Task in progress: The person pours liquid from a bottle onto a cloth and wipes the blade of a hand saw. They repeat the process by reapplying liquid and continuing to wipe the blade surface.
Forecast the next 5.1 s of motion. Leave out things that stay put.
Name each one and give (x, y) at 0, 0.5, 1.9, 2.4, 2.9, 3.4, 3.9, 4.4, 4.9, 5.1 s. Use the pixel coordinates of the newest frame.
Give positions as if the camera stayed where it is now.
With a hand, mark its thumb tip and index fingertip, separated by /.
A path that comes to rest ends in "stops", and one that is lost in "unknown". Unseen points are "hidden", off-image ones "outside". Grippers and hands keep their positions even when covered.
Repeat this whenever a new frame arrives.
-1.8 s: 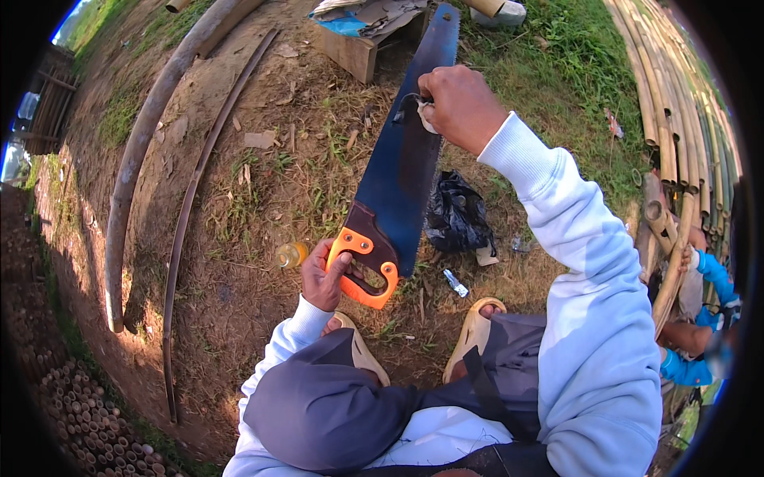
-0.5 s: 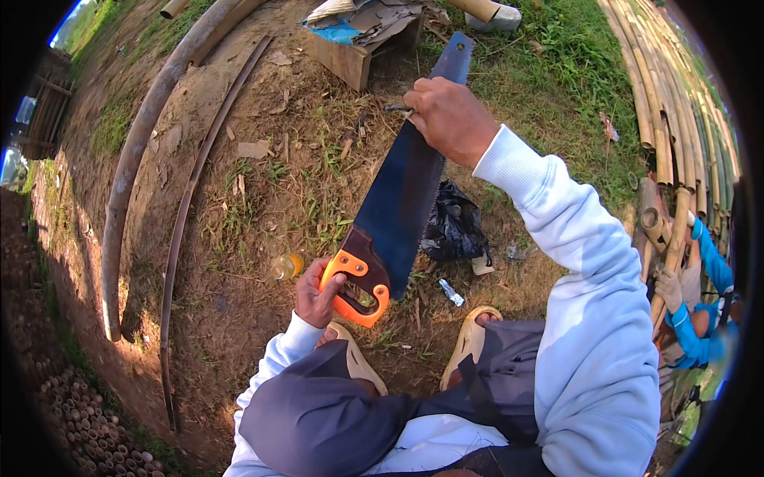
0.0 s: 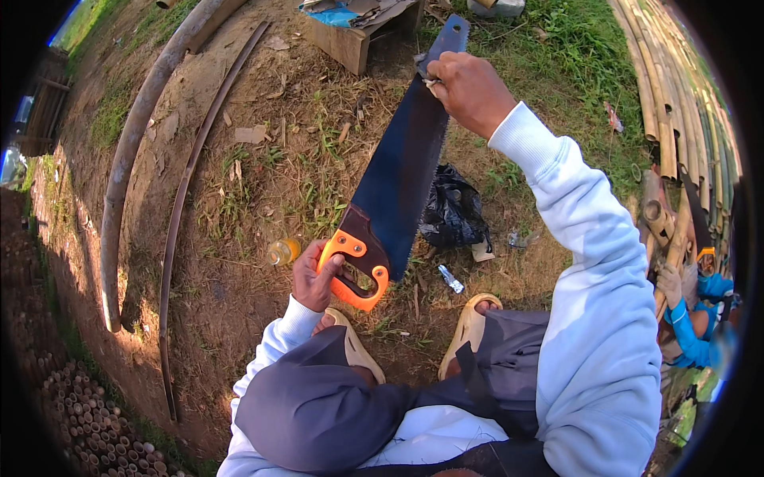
hand saw with orange handle: (396, 181) (384, 155) (389, 182) (396, 174) (396, 175) (396, 179) (400, 188) (398, 192) (387, 180) (393, 190)
small black and white cloth: (427, 76) (378, 206) (377, 159) (418, 97) (422, 106) (390, 127) (437, 80) (435, 86) (465, 81) (495, 65)
left hand: (339, 254)/(339, 244) (338, 231)/(340, 223) (345, 238)/(346, 231) (345, 244)/(346, 234) (344, 246)/(345, 236) (345, 246)/(346, 236) (342, 259)/(341, 247) (338, 263)/(337, 252) (341, 259)/(337, 248) (338, 265)/(324, 250)
right hand: (436, 83)/(438, 76) (400, 236)/(395, 229) (395, 179)/(393, 170) (422, 109)/(428, 107) (434, 116)/(438, 117) (407, 147)/(410, 145) (442, 73)/(446, 74) (451, 81)/(448, 74) (482, 69)/(464, 57) (515, 53)/(494, 39)

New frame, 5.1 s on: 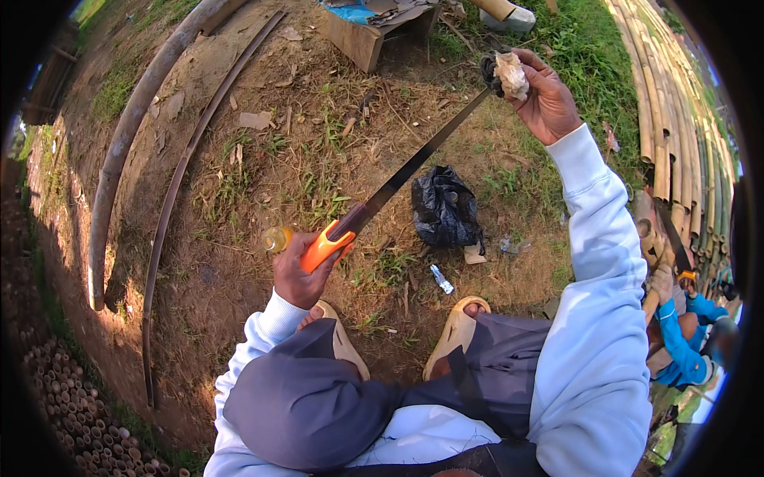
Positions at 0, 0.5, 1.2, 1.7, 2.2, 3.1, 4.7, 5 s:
hand saw with orange handle: (394, 185) (371, 205) (384, 184) (384, 151) (407, 150) (390, 159) (389, 183) (396, 176)
small black and white cloth: (505, 74) (479, 161) (412, 178) (449, 119) (466, 119) (453, 128) (391, 172) (455, 154)
left hand: (333, 255)/(321, 238) (308, 262)/(317, 245) (304, 243)/(318, 226) (305, 232)/(299, 208) (281, 204)/(291, 186) (295, 222)/(286, 195) (311, 233)/(300, 205) (312, 228)/(302, 201)
right hand: (525, 64)/(507, 49) (476, 167)/(472, 157) (437, 203)/(432, 181) (472, 149)/(459, 124) (490, 152)/(474, 133) (484, 149)/(470, 128) (421, 179)/(403, 163) (470, 164)/(458, 150)

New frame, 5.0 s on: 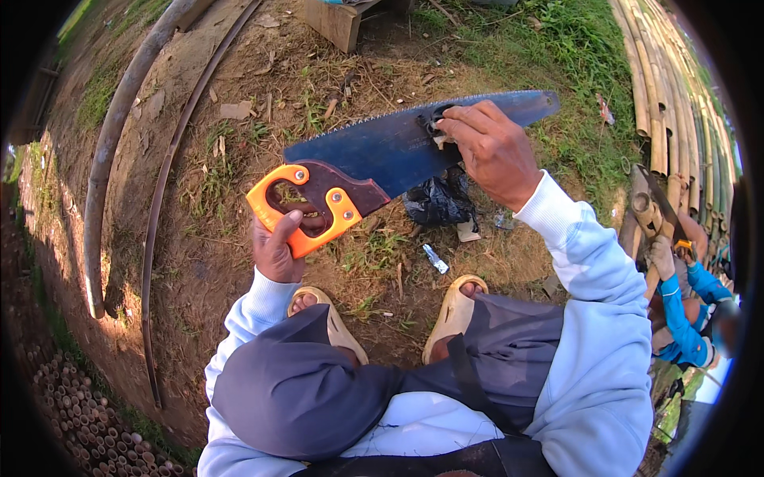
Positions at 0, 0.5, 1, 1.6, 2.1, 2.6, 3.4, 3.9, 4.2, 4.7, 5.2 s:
small black and white cloth: (439, 128) (451, 113) (434, 117) (382, 150) (383, 141) (376, 143) (381, 136) (469, 107) (493, 99) (465, 115) (426, 133)
left hand: (295, 214)/(284, 188) (293, 215)/(279, 187) (298, 213)/(282, 185) (309, 212)/(292, 183) (318, 216)/(303, 184) (318, 214)/(301, 184) (300, 209)/(282, 181) (291, 214)/(275, 186) (279, 216)/(269, 193) (282, 207)/(273, 186) (294, 204)/(287, 184)
right hand: (456, 138)/(442, 123) (464, 124)/(448, 109) (442, 130)/(434, 115) (393, 164)/(380, 149) (400, 161)/(382, 140) (399, 179)/(383, 159) (399, 158)/(388, 131) (462, 116)/(467, 100) (487, 105)/(492, 92) (471, 123)/(468, 111) (435, 150)/(426, 133)

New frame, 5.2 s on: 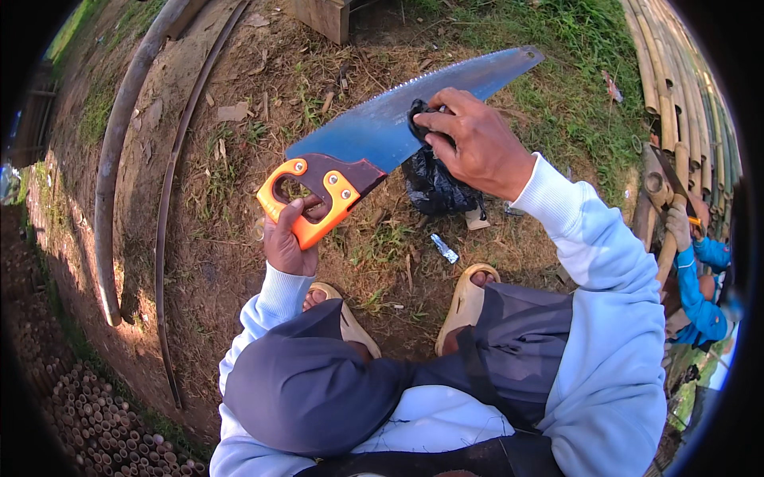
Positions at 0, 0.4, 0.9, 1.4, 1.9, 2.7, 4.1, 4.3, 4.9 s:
small black and white cloth: (421, 120) (427, 122) (441, 116) (535, 72) (510, 79) (516, 76) (449, 109) (463, 100) (490, 87)
left hand: (293, 203)/(287, 183) (292, 203)/(289, 188) (288, 204)/(285, 189) (266, 212)/(263, 190) (266, 215)/(259, 194) (268, 218)/(260, 196) (278, 215)/(267, 192) stops
right hand: (433, 138)/(422, 121) (442, 139)/(421, 120) (462, 130)/(448, 113) (545, 88)/(536, 66) (519, 92)/(507, 73) (517, 76)/(506, 64) (457, 126)/(455, 104) (471, 119)/(470, 102) (489, 96)/(488, 87)

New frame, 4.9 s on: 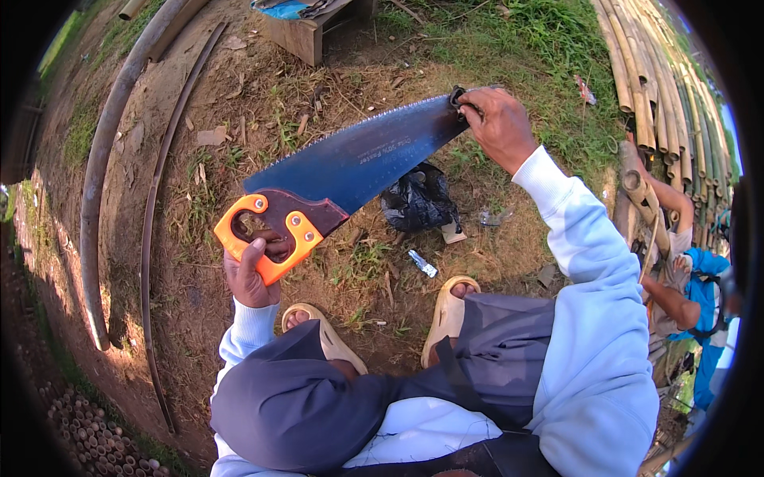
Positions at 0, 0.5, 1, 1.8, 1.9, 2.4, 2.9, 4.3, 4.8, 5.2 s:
hand saw with orange handle: (352, 165) (336, 192) (341, 206) (355, 174) (360, 168) (351, 161) (348, 151) (342, 166) (337, 160) (286, 123)
small black and white cloth: (458, 103) (313, 162) (315, 165) (401, 133) (439, 114) (488, 85) (359, 158) (403, 88) (376, 114) (418, 110)
left hand: (257, 243)/(249, 220) (288, 234)/(273, 209) (300, 236)/(283, 205) (266, 242)/(254, 218) (260, 242)/(250, 219) (249, 243)/(245, 222) (262, 231)/(264, 213) (271, 226)/(286, 234) (279, 232)/(288, 232) (291, 209)/(289, 203)
right hand: (457, 111)/(457, 102) (327, 188)/(317, 177) (336, 185)/(324, 177) (414, 144)/(412, 134) (447, 120)/(447, 111) (494, 90)/(495, 82) (381, 197)/(357, 176) (394, 100)/(396, 87) (392, 126)/(385, 119) (428, 116)/(416, 97)

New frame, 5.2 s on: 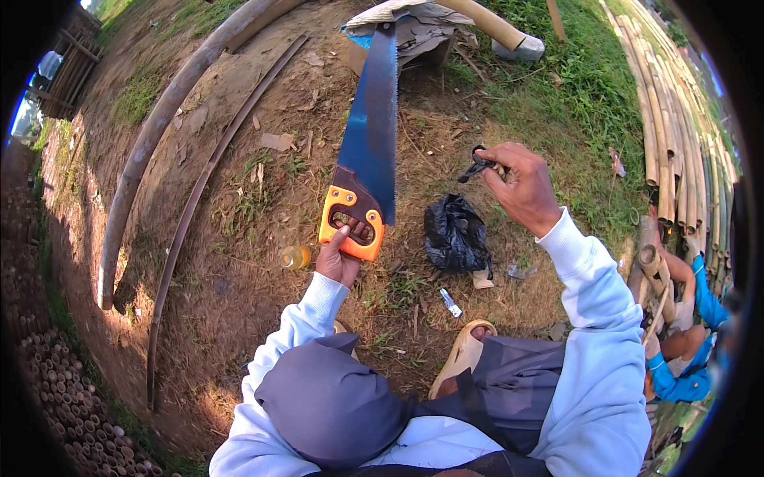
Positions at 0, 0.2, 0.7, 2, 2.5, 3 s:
hand saw with orange handle: (368, 149) (371, 147) (372, 159) (355, 167) stops
small black and white cloth: (481, 165) (481, 171) (436, 174) (291, 258) (290, 255) (318, 262)
small bottle of yellow liquid: (296, 256) (296, 256) (296, 256) (286, 265) (291, 267) (297, 290)
left hand: (343, 228)/(341, 222) (349, 222)/(350, 214) (346, 239)/(353, 240) (321, 270)/(290, 246) (318, 264)/(296, 243) (319, 302)/(303, 293)
right hand: (489, 171)/(482, 153) (489, 178)/(482, 161) (445, 178)/(437, 164) (295, 254)/(287, 247) (304, 260)/(289, 251) (319, 258)/(316, 252)

